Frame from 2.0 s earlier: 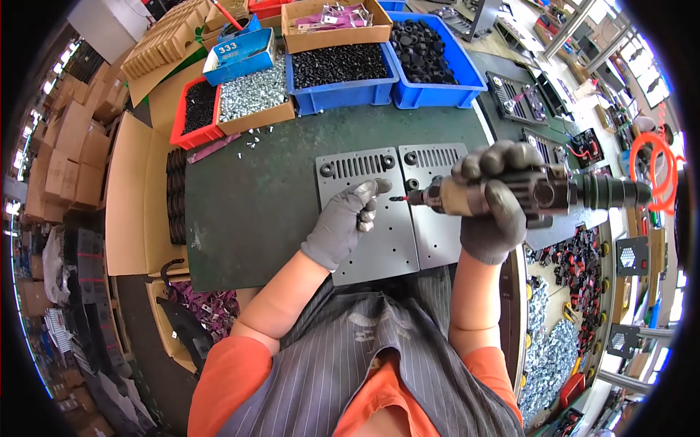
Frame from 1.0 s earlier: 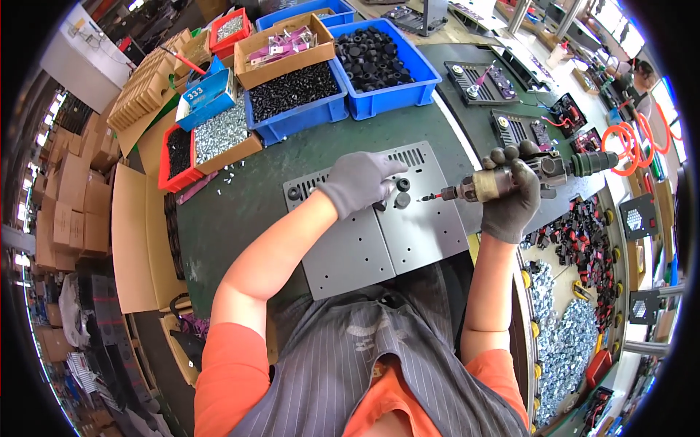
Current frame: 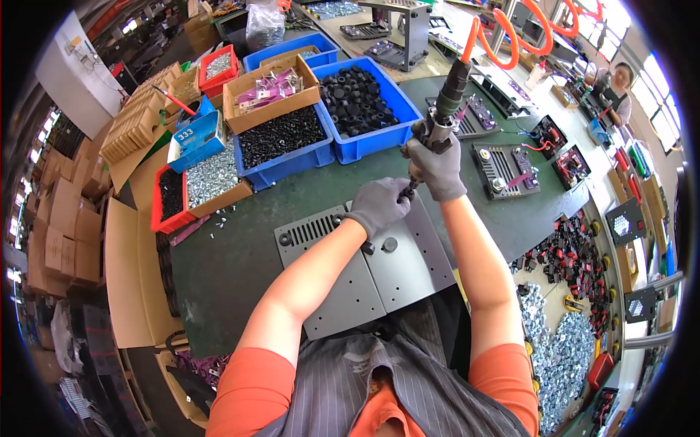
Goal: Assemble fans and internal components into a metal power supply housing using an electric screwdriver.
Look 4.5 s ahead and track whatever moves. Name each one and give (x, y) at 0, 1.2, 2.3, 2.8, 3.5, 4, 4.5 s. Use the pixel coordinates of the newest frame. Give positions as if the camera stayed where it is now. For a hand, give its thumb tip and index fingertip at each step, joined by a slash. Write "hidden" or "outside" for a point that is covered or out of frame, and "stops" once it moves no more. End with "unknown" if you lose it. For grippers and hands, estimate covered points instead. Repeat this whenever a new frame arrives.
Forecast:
pneumatic screwdriver: (440, 126) (481, 281) (518, 270) (549, 271) (525, 244) (513, 232) (510, 289)
round black rubber foot: (367, 248) (367, 248) hidden hidden (451, 275) (449, 280) hidden
left hand: (409, 199)/(407, 192) (354, 271)/(373, 267) (401, 250)/(396, 238) (424, 250)/(417, 235) (451, 279)/(447, 266) (389, 255)/(404, 255) (382, 273)/(397, 276)
right hand: (411, 143)/(419, 132) (475, 291)/(485, 241) (530, 262)/(533, 235) (540, 267)/(552, 236) (493, 249)/(506, 223) (480, 241)/(489, 217) (495, 294)/(511, 247)

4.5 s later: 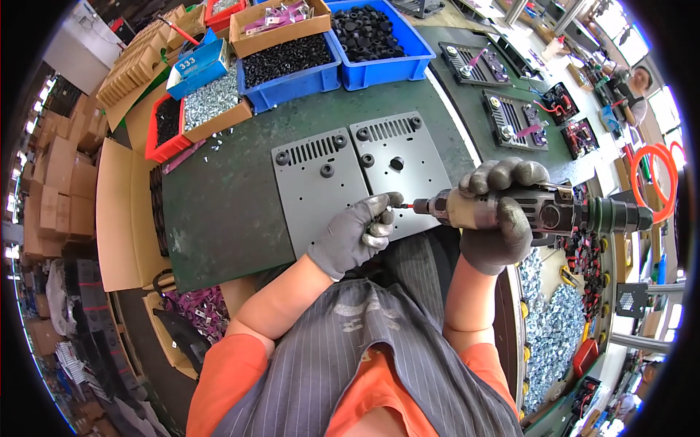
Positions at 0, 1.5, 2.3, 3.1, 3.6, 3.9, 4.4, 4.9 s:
pneumatic screwdriver: (527, 211) (513, 213) (459, 173) (496, 212) (517, 215) (510, 224) (463, 209) (430, 196)
round black rubber foot: (397, 164) (396, 230) stops
round black rubber foot: (367, 161) (367, 161) (367, 161) (367, 161) (372, 174) (374, 181) (374, 236) (374, 235)
left hand: (383, 197)/(399, 201) (398, 240)/(396, 223) (388, 211)/(388, 194) (359, 199)/(377, 202) (379, 183)/(376, 170) (378, 193)/(375, 178) (383, 247)/(379, 226) (382, 243)/(374, 225)
right hand: (512, 212)/(529, 166) (488, 216)/(500, 174) (419, 197)/(424, 158) (474, 218)/(490, 166) (519, 215)/(529, 170) (505, 223)/(516, 179) (412, 217)/(431, 177) (381, 216)/(381, 184)

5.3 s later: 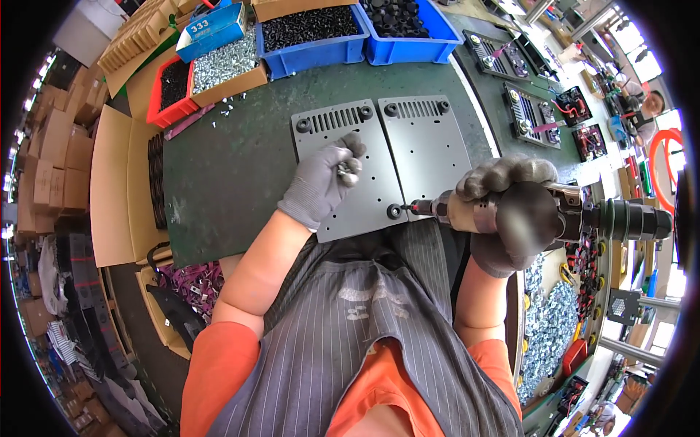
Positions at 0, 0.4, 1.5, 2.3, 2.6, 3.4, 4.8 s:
pneumatic screwdriver: (541, 215) (531, 188) (511, 195) (402, 201) (383, 172) (375, 179) (429, 183)
round black rubber foot: (352, 141) (352, 141) (353, 144) (338, 228) (337, 226) hidden (331, 230)
left hand: (353, 151)/(364, 144) (357, 169)/(376, 162) (362, 150)/(353, 136) (343, 240)/(337, 223) (342, 237)/(332, 221) (355, 230)/(341, 195) (191, 92)/(184, 85)
right hand: (500, 220)/(527, 172) (508, 191)/(521, 140) (513, 189)/(519, 150) (334, 225)/(338, 188) (325, 205)/(323, 183) (450, 162)/(349, 148) (435, 205)/(420, 174)

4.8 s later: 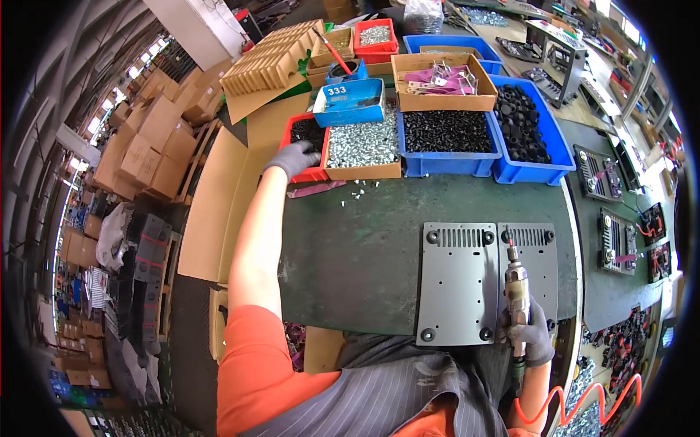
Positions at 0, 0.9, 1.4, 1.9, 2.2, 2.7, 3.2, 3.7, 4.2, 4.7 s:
pneumatic screwdriver: (517, 306) (528, 303) (491, 377) (492, 393) (492, 401) (488, 398) (484, 395) (484, 389) (490, 399) (472, 378)
left hand: (316, 152)/(309, 141) (319, 132)/(330, 133) (464, 282)/(479, 295) (499, 312)/(500, 310) (471, 282)/(484, 273) (453, 266)/(471, 263) (462, 273)/(473, 265) (463, 272)/(475, 268) (457, 279)/(469, 287) (459, 288)/(466, 300)
right hand: (517, 328)/(512, 295) (536, 319)/(519, 290) (478, 409)/(484, 363) (477, 421)/(489, 377) (477, 427)/(490, 389) unknown

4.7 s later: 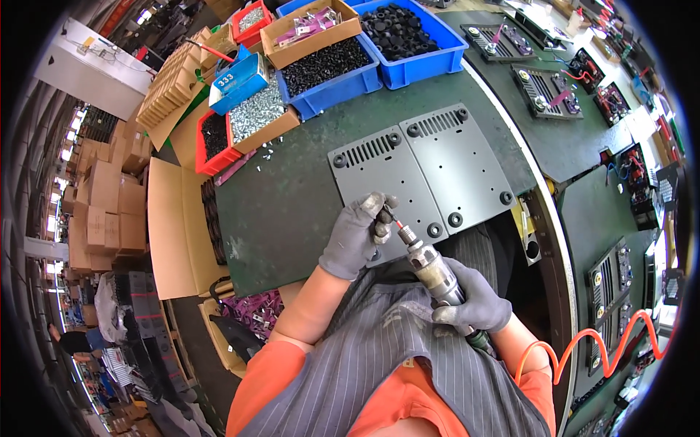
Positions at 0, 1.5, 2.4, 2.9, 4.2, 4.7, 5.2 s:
pneumatic screwdriver: (441, 283) (464, 281) (471, 261) (553, 293) (561, 244) stops
gray L-shaped metal housing: (383, 191) (372, 170) (371, 169) (357, 182) (350, 184) (366, 178) (371, 179)
left hand: (379, 194)/(394, 204) (380, 198)/(362, 182) (373, 202)/(361, 183) (302, 201)/(313, 195) (314, 244)/(306, 228) (327, 240)/(316, 220) (314, 253)/(306, 235)
right hand: (437, 317)/(429, 266) (458, 315)/(446, 258) (463, 293)/(449, 244) (542, 305)/(540, 279) (540, 276)/(529, 273) (531, 220)/(534, 216) (509, 228)/(513, 223)

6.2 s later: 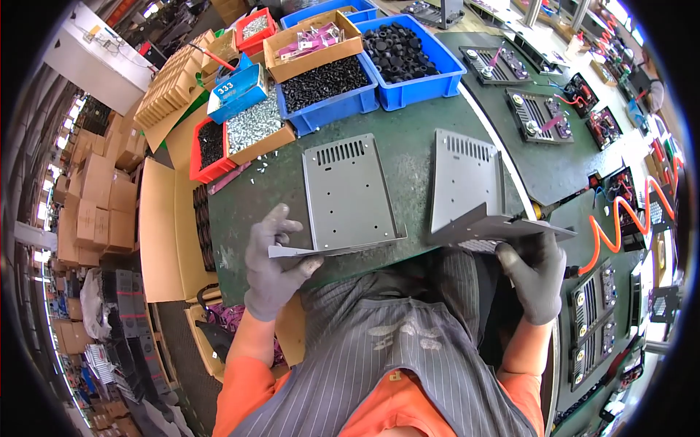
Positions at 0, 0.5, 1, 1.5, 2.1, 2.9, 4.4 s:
gray L-shaped metal housing: (350, 208) (360, 190) (364, 189) (365, 183) (366, 184) (360, 186) (360, 186)
gray L-shaped metal housing: (470, 202) (434, 173) (431, 164) (431, 164) (431, 164) (431, 164) (443, 177)
red rocker switch: hidden hidden hidden hidden hidden (620, 253) (493, 169)
left hand: (323, 257)/(302, 221) (355, 250)/(355, 242) (342, 245)/(344, 229) (337, 248)/(335, 230) (335, 249)/(329, 230) (309, 321)/(326, 304) (493, 179)/(470, 162)
right hand: (506, 247)/(519, 219) (488, 201)/(497, 177) (551, 213)/(557, 212) (568, 213)/(575, 217) (569, 215)/(577, 195) (638, 252)/(636, 245) (499, 180)/(500, 150)

